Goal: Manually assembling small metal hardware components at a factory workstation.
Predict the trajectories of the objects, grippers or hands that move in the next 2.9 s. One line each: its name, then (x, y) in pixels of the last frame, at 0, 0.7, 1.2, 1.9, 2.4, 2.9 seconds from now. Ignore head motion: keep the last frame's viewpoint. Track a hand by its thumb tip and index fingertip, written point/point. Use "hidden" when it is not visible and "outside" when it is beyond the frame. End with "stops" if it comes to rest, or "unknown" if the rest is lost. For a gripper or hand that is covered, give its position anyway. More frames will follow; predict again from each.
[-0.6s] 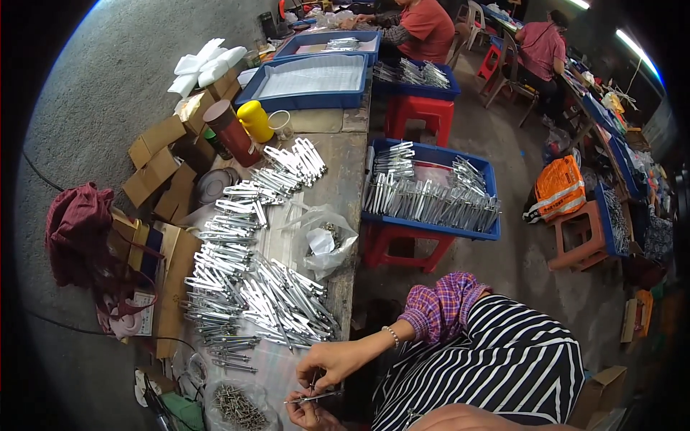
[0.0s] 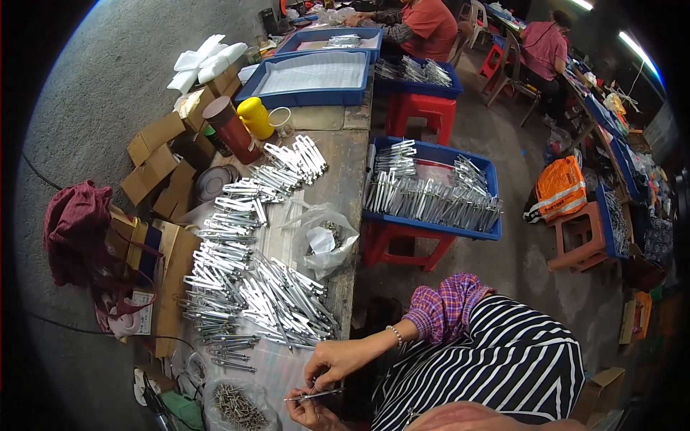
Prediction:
left hand: (301, 396)/(297, 393) (303, 393)/(297, 389) (307, 394)/(307, 393) (312, 395)/(310, 391) (313, 397)/(311, 392) (316, 392)/(314, 389)
right hand: (319, 390)/(314, 385) (323, 383)/(317, 381) (330, 381)/(321, 378) (336, 391)/(326, 388) (333, 392)/(323, 389) (336, 384)/(325, 383)

